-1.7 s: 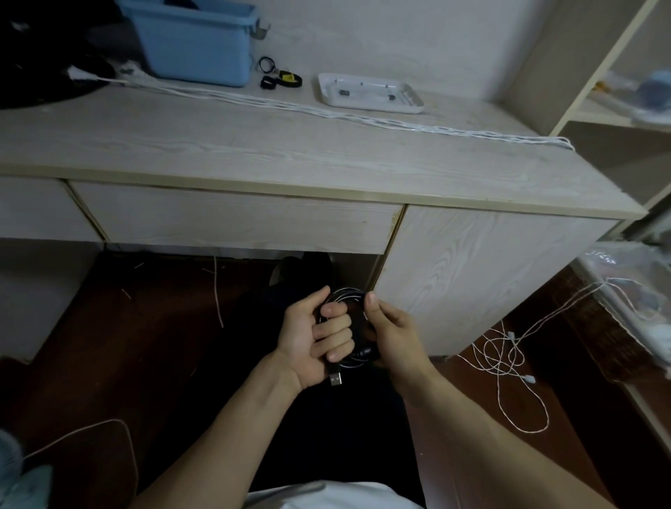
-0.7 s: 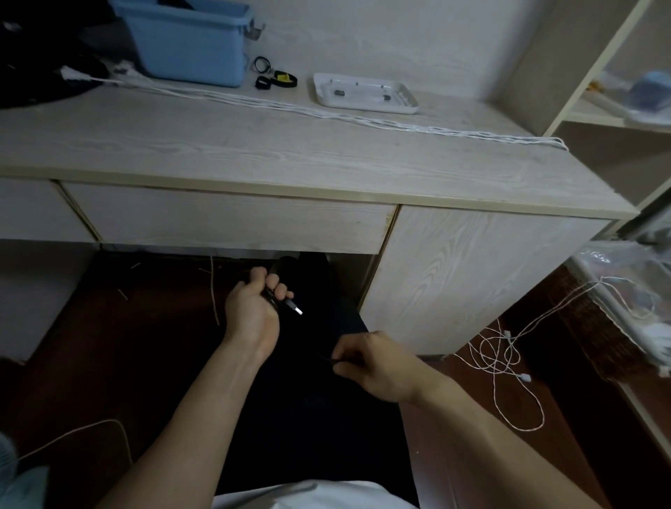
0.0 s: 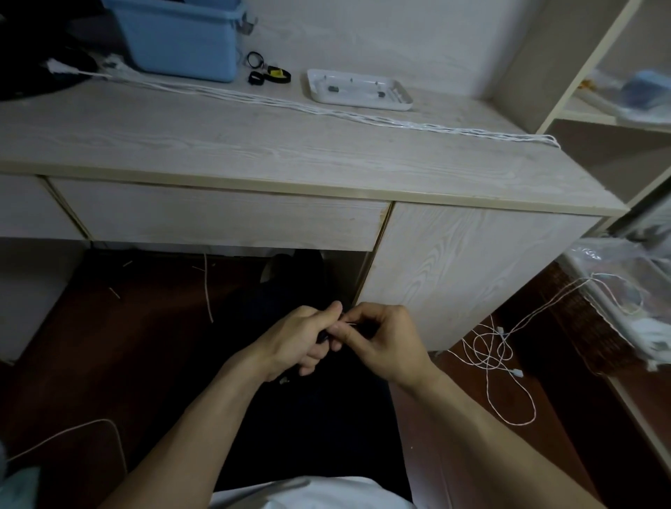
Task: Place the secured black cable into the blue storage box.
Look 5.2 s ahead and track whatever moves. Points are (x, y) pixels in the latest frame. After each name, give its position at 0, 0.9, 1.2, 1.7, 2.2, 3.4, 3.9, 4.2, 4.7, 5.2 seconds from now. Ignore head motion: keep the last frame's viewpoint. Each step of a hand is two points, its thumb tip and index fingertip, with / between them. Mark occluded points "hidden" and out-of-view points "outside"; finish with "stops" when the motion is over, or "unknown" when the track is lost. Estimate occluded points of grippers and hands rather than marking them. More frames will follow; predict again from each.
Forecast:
black USB cable: (327, 341) (339, 331) (314, 328) (245, 278) (287, 304) (304, 320) (268, 294) (284, 311) (327, 357) (353, 345)
left hand: (343, 300)/(338, 345) (330, 297)/(340, 319) (289, 288)/(292, 319) (198, 271)/(213, 282) (303, 306)/(305, 311) (276, 281)/(265, 311) (236, 274)/(242, 286) (291, 289)/(281, 289) (341, 310)/(335, 360) (357, 302)/(369, 332)
right hand: (330, 321)/(334, 326) (361, 285)/(345, 324) (342, 305)/(335, 325) (354, 318)/(349, 315) (322, 352)/(305, 346) (364, 296)/(365, 313) (329, 353)/(320, 341) (312, 362)/(301, 358) (331, 328)/(344, 321) (365, 282)/(358, 311)

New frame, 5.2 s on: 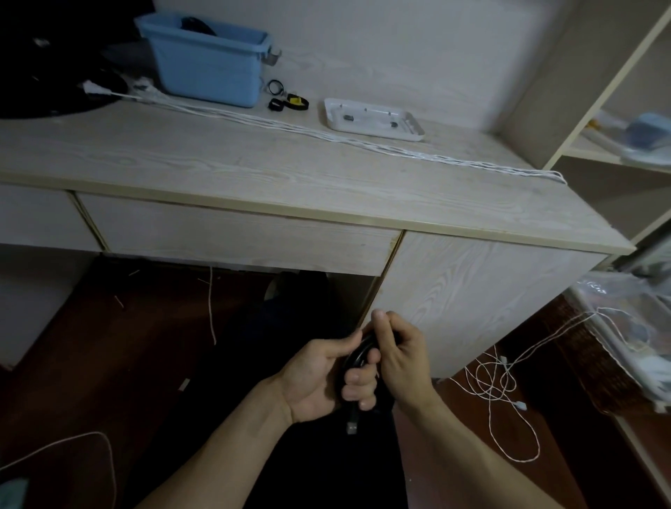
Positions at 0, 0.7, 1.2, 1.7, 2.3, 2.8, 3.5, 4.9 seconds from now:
black USB cable: (362, 373) (366, 248) (298, 106) (258, 94) (255, 83) (266, 65) (267, 64) (272, 91)
small black cable strap: (276, 104) (276, 104) hidden hidden hidden (276, 91) (291, 97) (274, 90)
left hand: (367, 330)/(379, 361) (356, 211)/(349, 231) (287, 74)/(277, 85) (243, 69)/(242, 82) (235, 58)/(240, 77) (279, 56)/(278, 83) (278, 67)/(273, 93) (267, 61)/(265, 99)
right hand: (376, 309)/(367, 337) (405, 236)/(407, 232) (328, 120)/(329, 104) (290, 110)/(282, 105) (278, 99)/(286, 106) (278, 82)/(285, 94) (289, 98)/(294, 103) (272, 101)/(267, 92)

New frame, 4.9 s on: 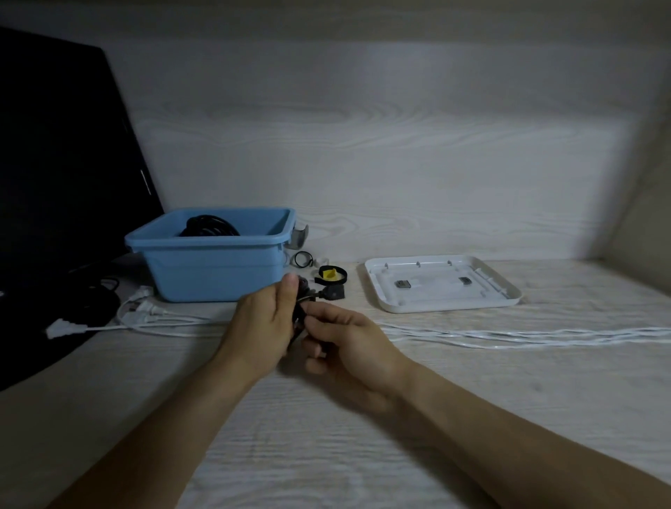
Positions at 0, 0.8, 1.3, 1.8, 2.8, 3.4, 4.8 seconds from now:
black USB cable: (300, 310) (310, 304) (317, 315) (315, 321) (315, 307) (324, 319) (331, 334)
small black cable strap: (304, 310) (322, 313) (348, 300) (328, 293) (319, 301) (328, 298) (333, 314)
left hand: (290, 272)/(291, 319) (306, 276)/(304, 317) (316, 298)/(335, 298) (313, 299)/(312, 297) (308, 298)/(317, 260) (317, 312)/(341, 302) (336, 342)/(328, 321)
right hand: (302, 322)/(292, 320) (298, 314)/(291, 325) (323, 304)/(315, 309) (325, 302)/(321, 309) (325, 297)/(336, 304) (327, 306)/(334, 300) (330, 306)/(330, 317)

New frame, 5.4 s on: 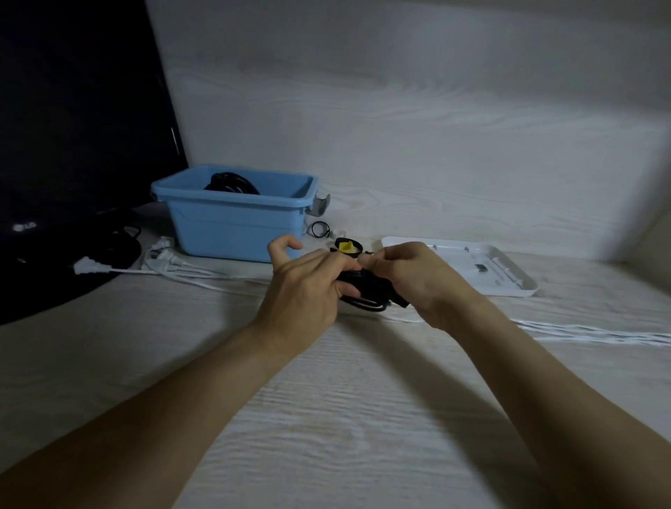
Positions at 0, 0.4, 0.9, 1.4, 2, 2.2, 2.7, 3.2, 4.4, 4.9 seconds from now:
black USB cable: (364, 291) (364, 294) (338, 272) (337, 296) (333, 300) (336, 302) (348, 304) (352, 310) (297, 147) (298, 193)
small black cable strap: (355, 269) (367, 275) (347, 248) (339, 264) (334, 264) (335, 265) (350, 261) (351, 271) hidden hidden
left hand: (346, 270)/(352, 270) (338, 260)/(360, 260) (316, 247)/(324, 234) (344, 261)/(339, 255) (332, 261)/(333, 267) (336, 262)/(340, 266) (351, 259)/(350, 266) (352, 254)/(359, 282) (267, 97)/(282, 140) (303, 188)/(278, 202)
right hand: (355, 255)/(360, 279) (362, 270)/(358, 273) (370, 236)/(378, 230) (344, 274)/(338, 259) (344, 266)/(342, 267) (351, 267)/(346, 265) (357, 255)/(356, 253) (355, 258)/(362, 250) (400, 246)/(384, 269) (389, 251)/(376, 275)

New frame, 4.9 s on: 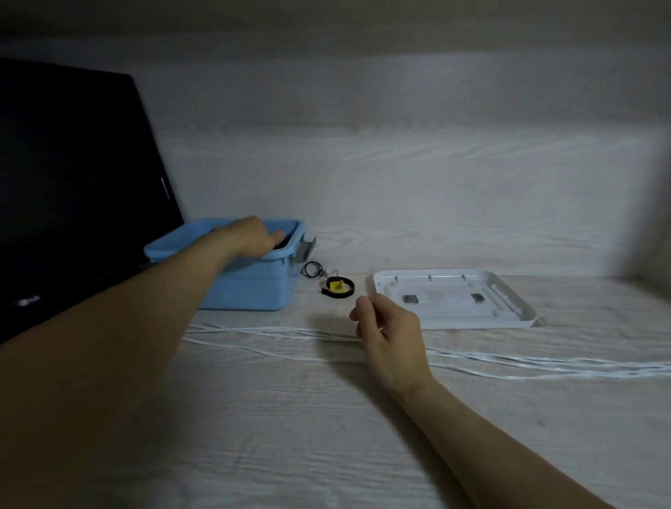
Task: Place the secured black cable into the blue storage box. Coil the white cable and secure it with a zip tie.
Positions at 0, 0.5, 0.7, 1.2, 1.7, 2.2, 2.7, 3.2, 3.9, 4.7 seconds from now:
black USB cable: (281, 240) (248, 249) (248, 249) (248, 249) (248, 249) (248, 249) (248, 249) hidden hidden hidden
blue storage box: (235, 267) (213, 259) (224, 263) stops
white power cable: (341, 361) (341, 361) (301, 370) (297, 389) (288, 434) (352, 496) outside hidden hidden hidden
left hand: (285, 235)/(263, 250) (274, 317)/(277, 300) (277, 313)/(278, 278) (318, 365)/(308, 365) (273, 375)/(253, 377) (132, 323)/(131, 367) (180, 381)/(201, 408) outside unknown
right hand: (363, 297)/(353, 322) (310, 369)/(317, 355) (316, 358)/(318, 351) (323, 357)/(322, 350) (369, 384)/(375, 378) (561, 430)/(600, 453) outside outside unknown

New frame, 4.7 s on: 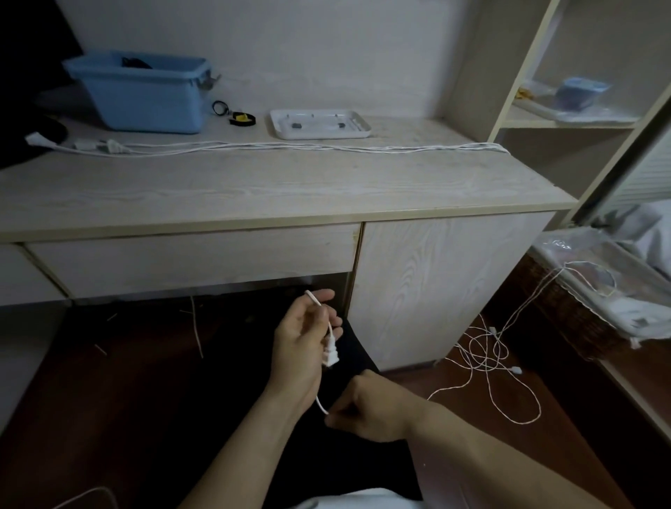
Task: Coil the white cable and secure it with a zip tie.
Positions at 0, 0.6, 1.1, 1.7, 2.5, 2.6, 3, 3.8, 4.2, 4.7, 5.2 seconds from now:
white power cable: (329, 346) (328, 349) (339, 363) (331, 340) (304, 356) (301, 329) (329, 358) (279, 325) (287, 354) (299, 350) (342, 359)
left hand: (324, 309)/(334, 297) (329, 344)/(339, 362) (337, 331)/(338, 357) (304, 314)/(296, 344) (296, 309)/(304, 298) (305, 319)/(308, 294) (326, 337)/(328, 374) (227, 305)/(246, 318) (262, 304)/(285, 305) (275, 308)/(288, 311) (340, 347)/(347, 379)
right hand: (325, 411)/(328, 418) (331, 359)/(338, 358) (350, 325)/(350, 357) (352, 323)/(348, 329) (329, 395)/(301, 386) (327, 395)/(301, 388) (336, 348)/(334, 343) (350, 340)/(352, 343) (339, 404)/(323, 401) (351, 404)/(338, 405) (349, 347)/(353, 342)

